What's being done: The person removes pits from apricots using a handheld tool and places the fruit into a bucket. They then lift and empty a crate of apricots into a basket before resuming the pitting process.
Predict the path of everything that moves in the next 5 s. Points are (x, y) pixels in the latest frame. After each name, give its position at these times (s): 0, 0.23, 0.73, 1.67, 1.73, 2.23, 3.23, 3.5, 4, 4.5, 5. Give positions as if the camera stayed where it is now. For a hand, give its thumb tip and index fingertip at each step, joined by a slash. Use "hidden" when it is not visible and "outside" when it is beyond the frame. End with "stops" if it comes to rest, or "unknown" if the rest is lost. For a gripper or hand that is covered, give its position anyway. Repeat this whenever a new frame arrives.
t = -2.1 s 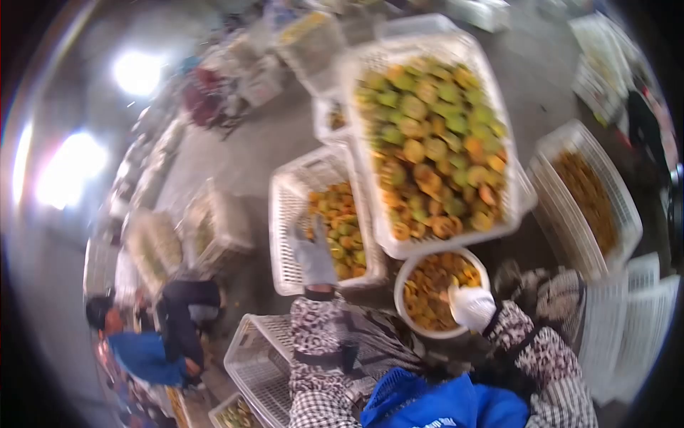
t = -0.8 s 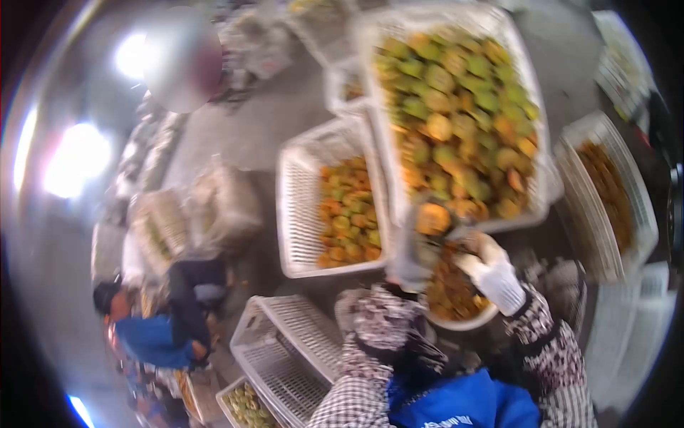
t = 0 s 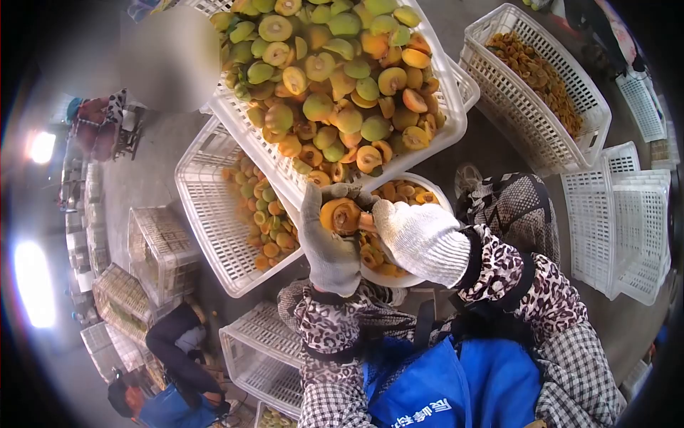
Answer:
pitting tool with wooden handle: (363, 220) (363, 236) (367, 242) (408, 223) (404, 214) (373, 233) (369, 247) (375, 249) (368, 244) (387, 242) (403, 240)
green-skinned apricot half with orange flesh: (279, 118) (279, 118) (279, 118) (287, 112) (284, 120) (345, 224) (341, 237) (334, 240) (334, 233) hidden hidden
yellow apricot half: (294, 80) (294, 80) (294, 80) (294, 80) (294, 80) (294, 80) (294, 80) (294, 80) (294, 80) (294, 80) (301, 110)
left hand: (346, 197)/(344, 183) (318, 193)/(346, 198) (322, 190)/(355, 199) (300, 121)/(283, 100) (298, 138)/(280, 109) (286, 208)/(337, 192) (323, 202)/(344, 206) (325, 193)/(342, 199) (319, 191)/(335, 193) (247, 224)/(231, 224) (302, 86)/(286, 72)
right hand: (380, 233)/(386, 217) (376, 259)/(371, 247) (377, 273)/(387, 275) (420, 242)/(425, 225) (415, 237)/(420, 217) (383, 256)/(390, 234) (376, 276)/(371, 267) (377, 276)/(363, 263) (373, 249)/(392, 258) (419, 250)/(425, 241) (419, 248)/(422, 239)

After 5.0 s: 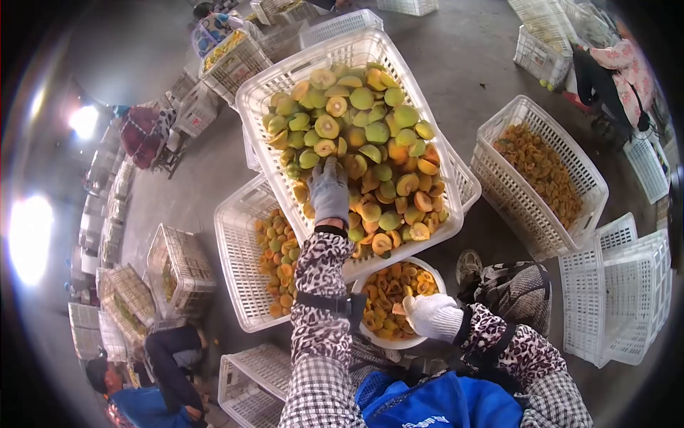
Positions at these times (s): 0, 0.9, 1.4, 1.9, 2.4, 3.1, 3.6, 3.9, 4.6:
pitting tool with wooden handle: (399, 308) (370, 284) (363, 289) (364, 297) (373, 314) (417, 287) (387, 291) (376, 290) (365, 294)
yellow apricot half: (337, 200) (344, 269) (348, 279) (352, 281) (349, 297) hidden hidden hidden hidden
yellow-orange apricot half: hidden hidden hidden hidden hidden hidden (369, 270) (361, 277) (348, 285)
left hand: (340, 177)/(329, 163) (330, 259)/(347, 249) (316, 255)/(345, 262) (333, 254)/(356, 267) (343, 276)/(350, 266) (390, 245)/(378, 237) (359, 249)/(376, 252) (364, 264)/(367, 257) (356, 274)/(347, 258)
right hand: (409, 316)/(414, 309) (374, 302)/(384, 288) (367, 306)/(378, 294) (365, 314)/(367, 314) (382, 328)/(383, 326) (420, 299)/(428, 290) (393, 304)/(399, 293) (379, 305)/(390, 295) (371, 304)/(380, 297)

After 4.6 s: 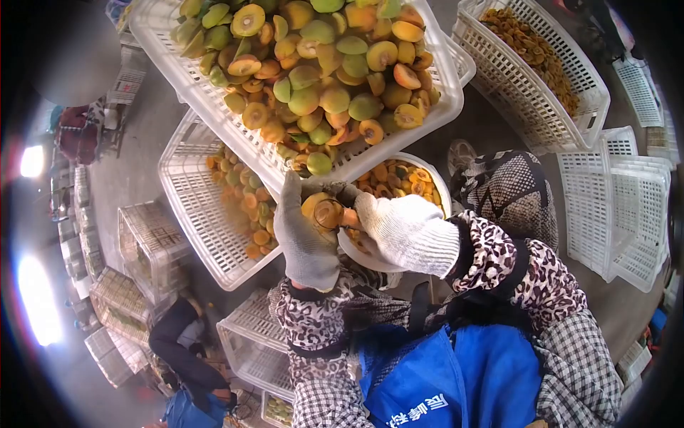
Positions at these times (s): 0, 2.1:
pitting tool with wooden handle: (348, 217) (422, 214)
left hand: (330, 193)/(311, 171) (283, 131)/(279, 125)
right hand: (360, 231)/(372, 217) (444, 223)/(444, 210)

